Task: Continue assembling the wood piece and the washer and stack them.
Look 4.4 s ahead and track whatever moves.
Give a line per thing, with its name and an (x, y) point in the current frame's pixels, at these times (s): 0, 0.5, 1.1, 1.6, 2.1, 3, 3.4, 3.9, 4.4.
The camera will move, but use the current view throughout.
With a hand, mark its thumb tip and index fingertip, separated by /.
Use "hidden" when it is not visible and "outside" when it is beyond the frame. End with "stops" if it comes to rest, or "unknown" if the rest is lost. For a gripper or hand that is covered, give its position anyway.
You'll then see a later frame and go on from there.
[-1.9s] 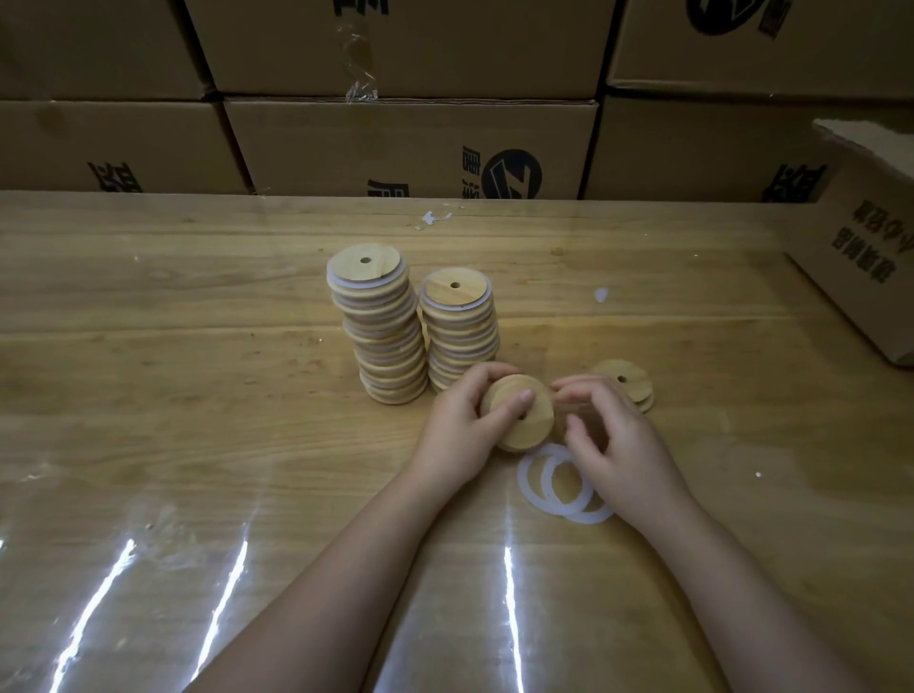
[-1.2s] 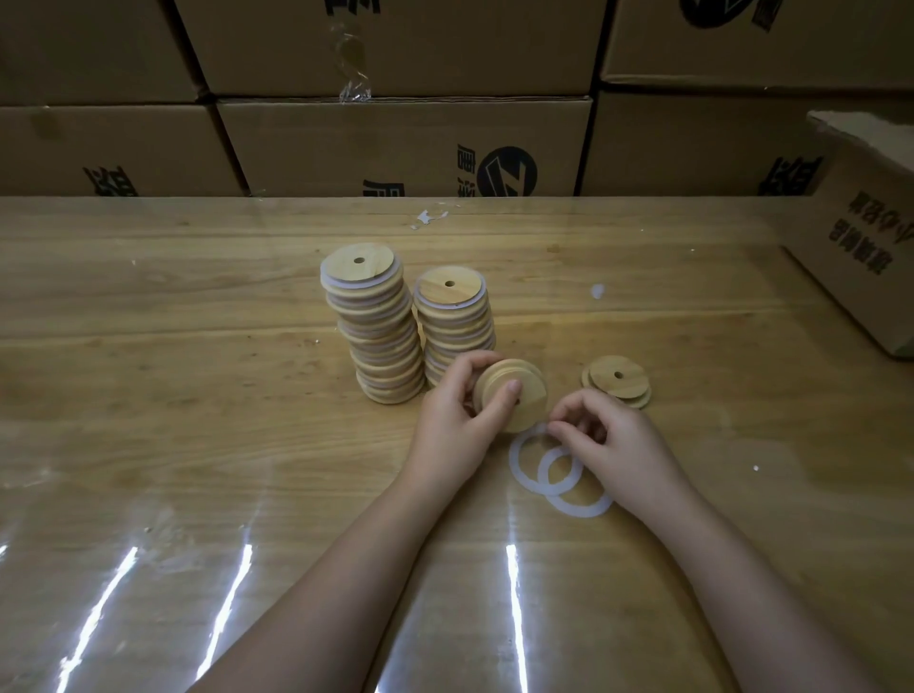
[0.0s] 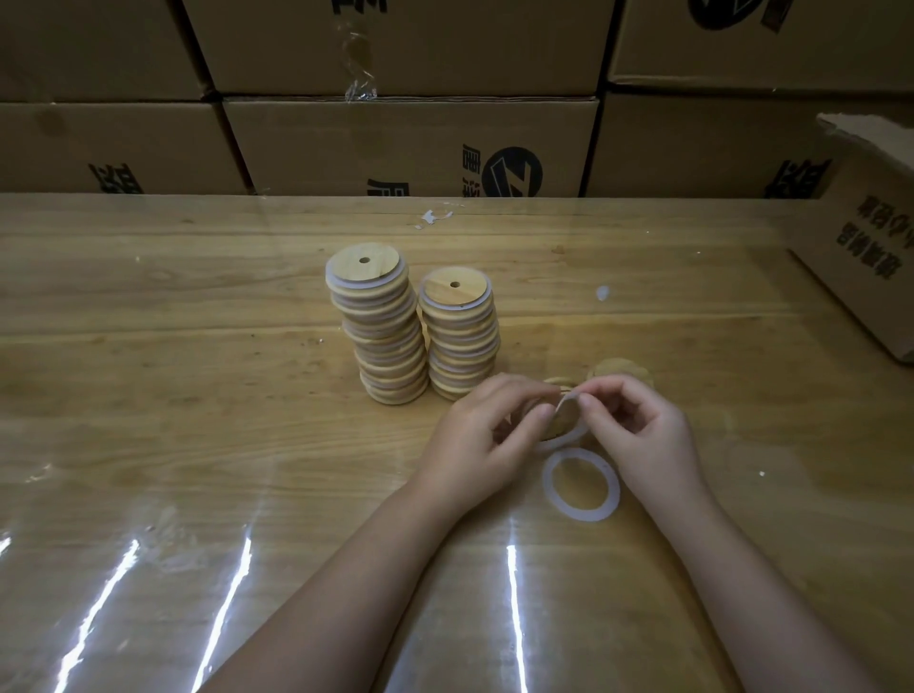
round wooden lid: (554, 407) (553, 410) (553, 409) (549, 407) (538, 403) (531, 406) (536, 398) stops
white silicone ring: (558, 420) (557, 417) (555, 416) (552, 415) (542, 412) (532, 415) (539, 408) stops
left hand: (547, 404)/(560, 386) (540, 401)/(535, 393) (527, 396)/(526, 394) (524, 392)/(524, 395) (516, 391)/(520, 363) (528, 390)/(530, 374) (535, 396)/(529, 382) (535, 409)/(535, 381) (531, 408)/(532, 379)
right hand: (576, 401)/(571, 397) (580, 394)/(576, 393) (579, 397)/(578, 397) (580, 398)/(578, 400) (573, 404)/(570, 404) (562, 411)/(560, 414) (564, 409)/(568, 407) stops

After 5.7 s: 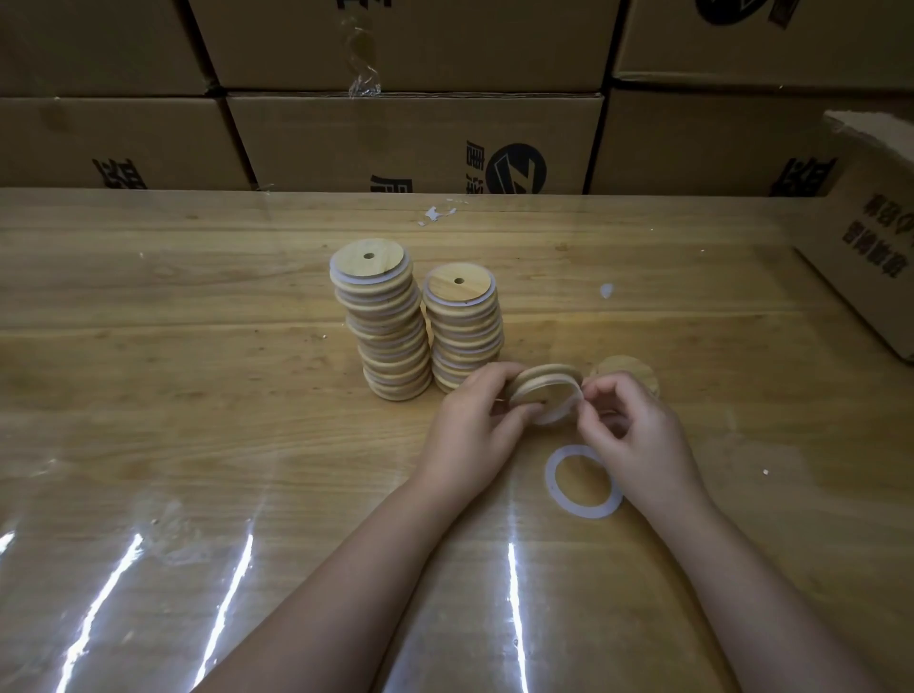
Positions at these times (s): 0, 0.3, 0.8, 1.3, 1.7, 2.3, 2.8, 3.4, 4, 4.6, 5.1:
left hand: (535, 405)/(532, 376) (554, 418)/(549, 384) (553, 406)/(558, 376) (550, 405)/(556, 376) (542, 408)/(545, 380) (541, 406)/(540, 379) (541, 405)/(540, 377) (534, 395)/(524, 366) (549, 403)/(540, 383) (539, 405)/(532, 363) (521, 385)/(518, 355)
right hand: (577, 409)/(578, 398) (562, 415)/(568, 401) (574, 407)/(577, 402) (577, 407)/(580, 401) (577, 408)/(571, 405) (582, 408)/(583, 402) (583, 408)/(587, 404) (574, 404)/(574, 401) (579, 408)/(578, 408) (575, 407)/(573, 408) (549, 427)/(556, 375)

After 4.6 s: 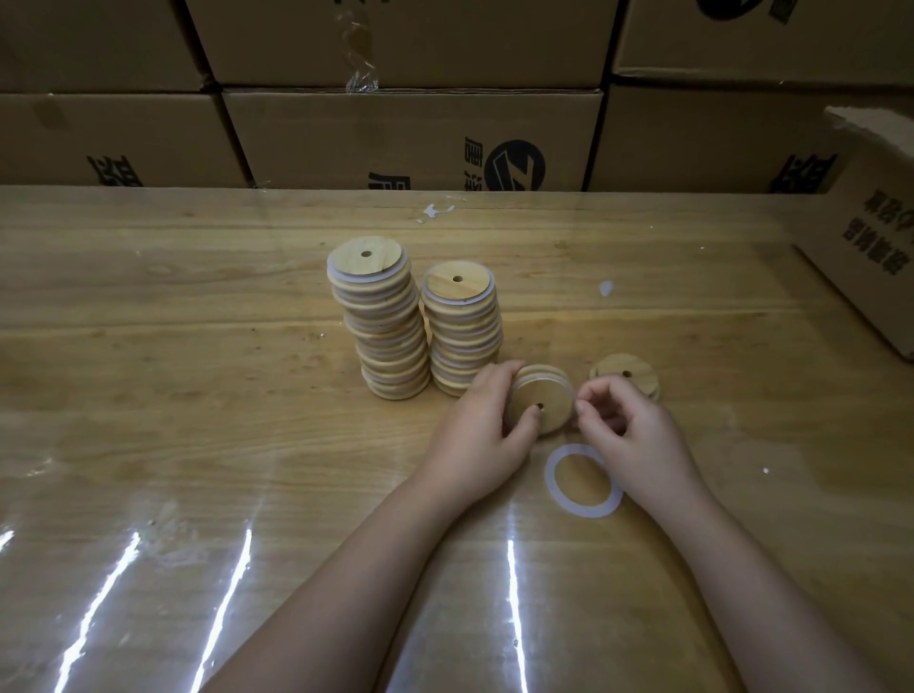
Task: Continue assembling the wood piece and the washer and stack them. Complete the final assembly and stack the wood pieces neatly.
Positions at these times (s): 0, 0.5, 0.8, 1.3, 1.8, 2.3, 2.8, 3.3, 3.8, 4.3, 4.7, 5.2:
round wooden lid: (540, 399) (530, 389) (534, 387) (549, 396) (554, 383) (485, 275) (462, 276) (453, 264) stops
white silicone ring: (540, 400) (530, 391) (534, 387) (549, 391) (554, 376) (485, 278) (462, 279) (453, 267) stops
round wooden lid: (624, 374) (624, 374) (624, 374) (624, 374) (624, 374) (624, 374) (624, 374) (624, 374) (626, 383) (557, 389) stops
white silicone ring: (583, 480) (583, 480) (583, 480) (583, 480) (583, 480) (583, 480) (583, 480) (583, 480) (583, 480) (583, 480) (583, 480) (561, 463)
left hand: (538, 404)/(531, 362) (520, 384)/(517, 353) (537, 389)/(527, 355) (547, 391)/(550, 394) (541, 391)/(528, 344) (460, 297)/(466, 271) (456, 321)/(451, 278) (569, 419)/(560, 386) (570, 429)/(567, 409) (547, 410)/(526, 361) (539, 397)/(533, 378) (539, 396)/(537, 372)
right hand: (574, 406)/(573, 407) (548, 426)/(556, 374) (555, 411)/(558, 369) (588, 390)/(579, 403) (569, 406)/(579, 391) (594, 390)/(575, 386) (593, 387)/(573, 389) (652, 367)/(639, 355) (611, 402)/(625, 374) (564, 426)/(556, 407) (575, 427)/(577, 403) (558, 432)/(565, 432)

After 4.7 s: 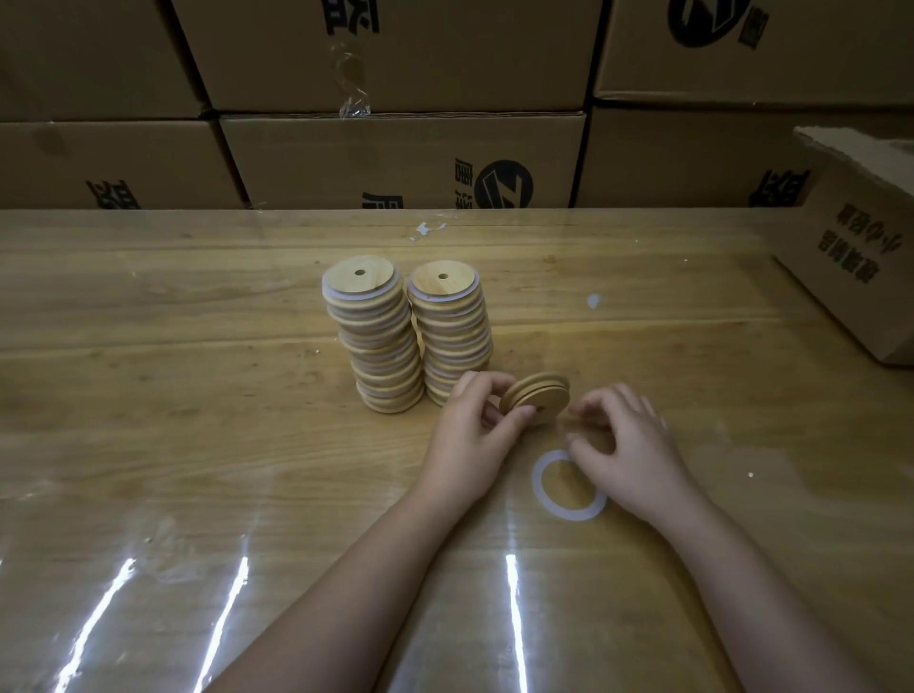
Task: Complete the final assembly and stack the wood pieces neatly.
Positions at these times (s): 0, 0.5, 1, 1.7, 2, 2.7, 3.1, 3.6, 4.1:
round wooden lid: (536, 399) (540, 400) (543, 405) (553, 411) (555, 415) (555, 413) (548, 410) (543, 413) (540, 403)
white silicone ring: (568, 486) (552, 470) (555, 427) (557, 419) (558, 422) (557, 421) (552, 418) (549, 424) (543, 412)
left hand: (530, 407)/(523, 389) (530, 406)/(527, 383) (536, 408)/(536, 390) (539, 414)/(533, 408) (539, 413)/(536, 407) (530, 405)/(527, 406) (526, 399)/(519, 408) (555, 419)/(546, 389) (531, 399)/(533, 381)
right hand: (566, 435)/(567, 412) (549, 441)/(555, 441) (565, 407)/(569, 407) (573, 400)/(577, 399) (574, 399)/(573, 399) (577, 397)/(575, 401) (578, 399)/(576, 404) (565, 409)/(563, 412) (574, 404)/(572, 397)

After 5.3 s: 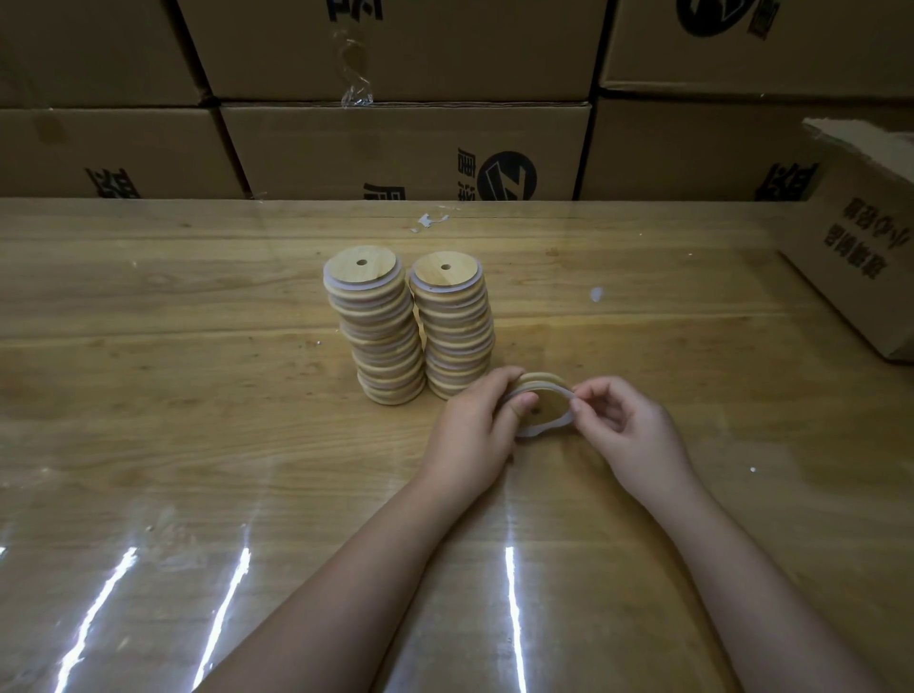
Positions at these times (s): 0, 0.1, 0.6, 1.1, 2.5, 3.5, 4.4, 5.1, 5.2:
white silicone ring: (540, 409) (538, 408) (548, 417) (547, 414) (547, 412) (549, 408) (541, 402) (526, 390) (527, 389)
left hand: (530, 393)/(530, 374) (526, 392)/(530, 377) (552, 415)/(540, 395) (547, 406)/(542, 382) (549, 409)/(542, 382) (547, 417)/(541, 396) (543, 407)/(541, 388) (503, 377)/(505, 371) (505, 375)/(504, 371)
right hand: (568, 407)/(571, 402) (566, 409)/(568, 406) (568, 409)/(570, 402) (573, 405)/(574, 399) (576, 409)/(579, 404) (575, 406)/(573, 402) (578, 400)/(574, 398) (559, 405)/(560, 398) (563, 399)/(567, 374)

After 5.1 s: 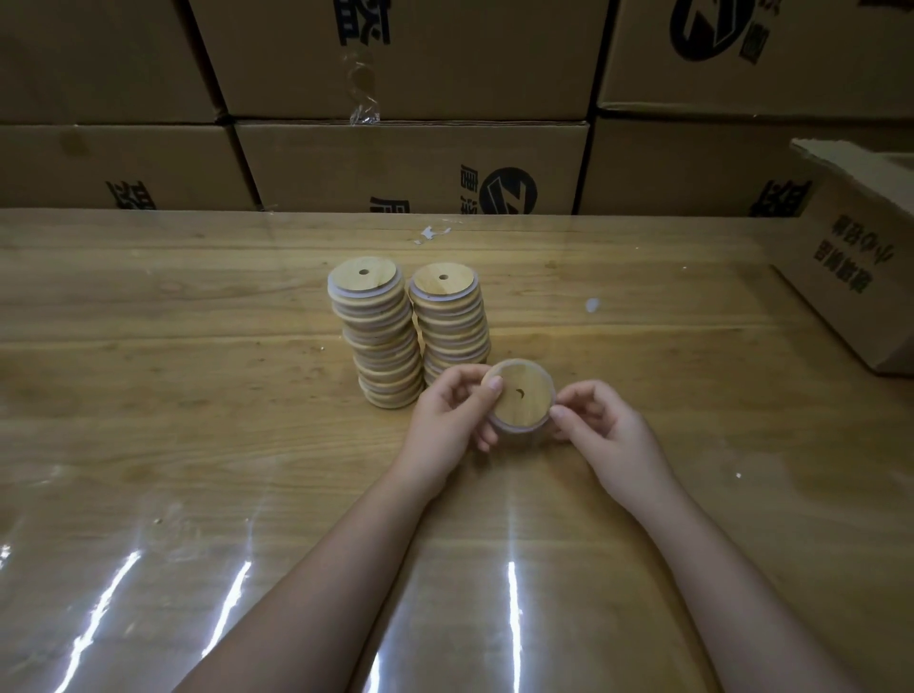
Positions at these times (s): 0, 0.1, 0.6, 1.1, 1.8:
round wooden lid: (518, 394) (520, 392) (520, 394) (443, 227) (452, 266)
white silicone ring: (518, 396) (520, 394) (520, 396) (443, 231) (452, 270)
left hand: (497, 382)/(499, 377) (498, 381)/(498, 377) (489, 382)/(504, 373) (421, 193)/(410, 181) (493, 265)/(459, 238)
right hand: (550, 411)/(551, 403) (554, 404)/(558, 381) (560, 400)/(550, 384) (583, 390)/(568, 380) (584, 389)/(568, 385)

